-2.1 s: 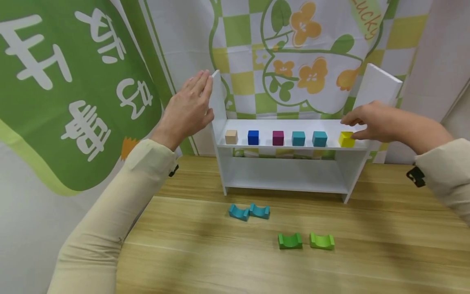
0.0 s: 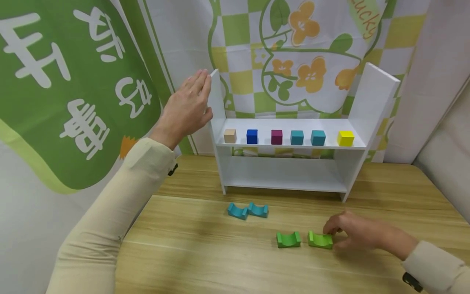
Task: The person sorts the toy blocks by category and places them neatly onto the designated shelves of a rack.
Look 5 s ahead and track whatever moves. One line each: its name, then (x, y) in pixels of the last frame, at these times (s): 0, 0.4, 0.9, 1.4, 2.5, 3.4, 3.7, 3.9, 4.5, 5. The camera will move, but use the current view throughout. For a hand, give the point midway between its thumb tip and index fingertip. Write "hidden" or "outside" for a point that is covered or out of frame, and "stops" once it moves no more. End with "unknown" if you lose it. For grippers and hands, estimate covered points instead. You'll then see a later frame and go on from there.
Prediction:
light green arch block: (320, 240) (319, 239) (319, 238) (316, 235) (279, 207) (241, 179) (237, 179) stops
right hand: (319, 241) (316, 240) (315, 240) (313, 234) (279, 206) (241, 179) (237, 179) (236, 178) (235, 179) (240, 176)

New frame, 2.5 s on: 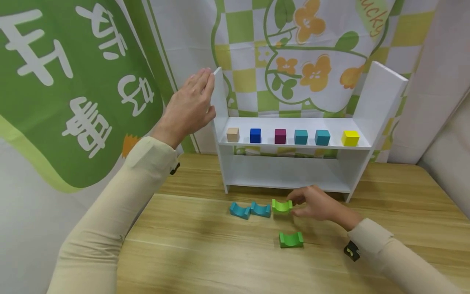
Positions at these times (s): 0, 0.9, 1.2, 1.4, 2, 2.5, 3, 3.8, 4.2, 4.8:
light green arch block: (282, 207) (244, 178) (240, 178) stops
teal arch block: (260, 210) (260, 210) (260, 210) (260, 210) (260, 210) (260, 210) (260, 210) (260, 210) (260, 208) (263, 193)
right hand: (281, 205) (244, 179) (240, 178) (239, 177) (238, 178) (243, 175) (258, 194) (260, 209) (259, 206) (262, 192)

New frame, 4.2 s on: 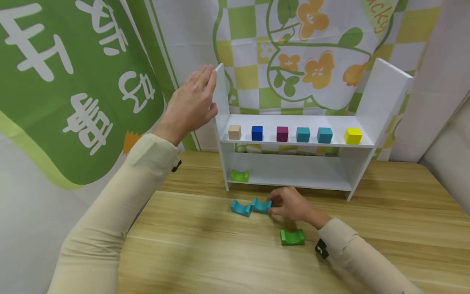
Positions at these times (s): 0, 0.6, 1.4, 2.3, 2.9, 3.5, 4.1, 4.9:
teal arch block: (261, 206) (264, 190) (264, 177) stops
teal arch block: (241, 208) (241, 208) (241, 208) (241, 208) (241, 208) (241, 208) (242, 207) (273, 205)
right hand: (260, 204) (263, 190) (264, 176) (265, 174) (254, 185) (242, 205) (242, 206) (272, 203)

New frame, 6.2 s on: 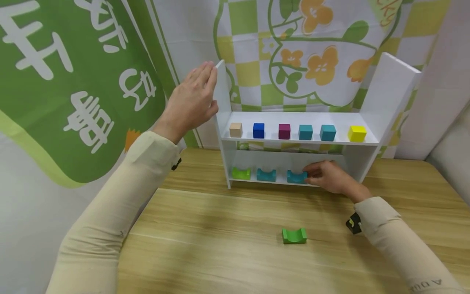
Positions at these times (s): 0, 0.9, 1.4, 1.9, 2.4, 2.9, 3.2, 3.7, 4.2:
dark green arch block: (295, 237) (295, 237) (295, 237) (295, 237) (296, 236) (298, 234) (306, 227) (324, 208) (330, 189)
right hand: (296, 175) (299, 173) (301, 188) (298, 215) (294, 232) (295, 230) (303, 223) (322, 205) (329, 188)

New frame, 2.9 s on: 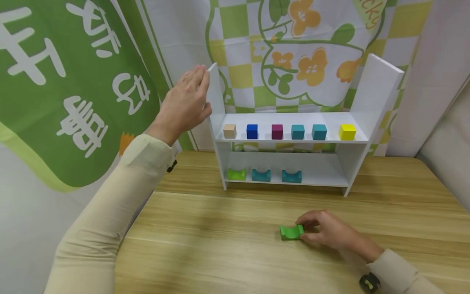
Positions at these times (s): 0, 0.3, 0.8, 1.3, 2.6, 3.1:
dark green arch block: (292, 233) (299, 226) (317, 206) (323, 188) (320, 178) (320, 178)
right hand: (290, 229) (298, 222) (315, 204) (322, 187) (319, 176) (320, 176)

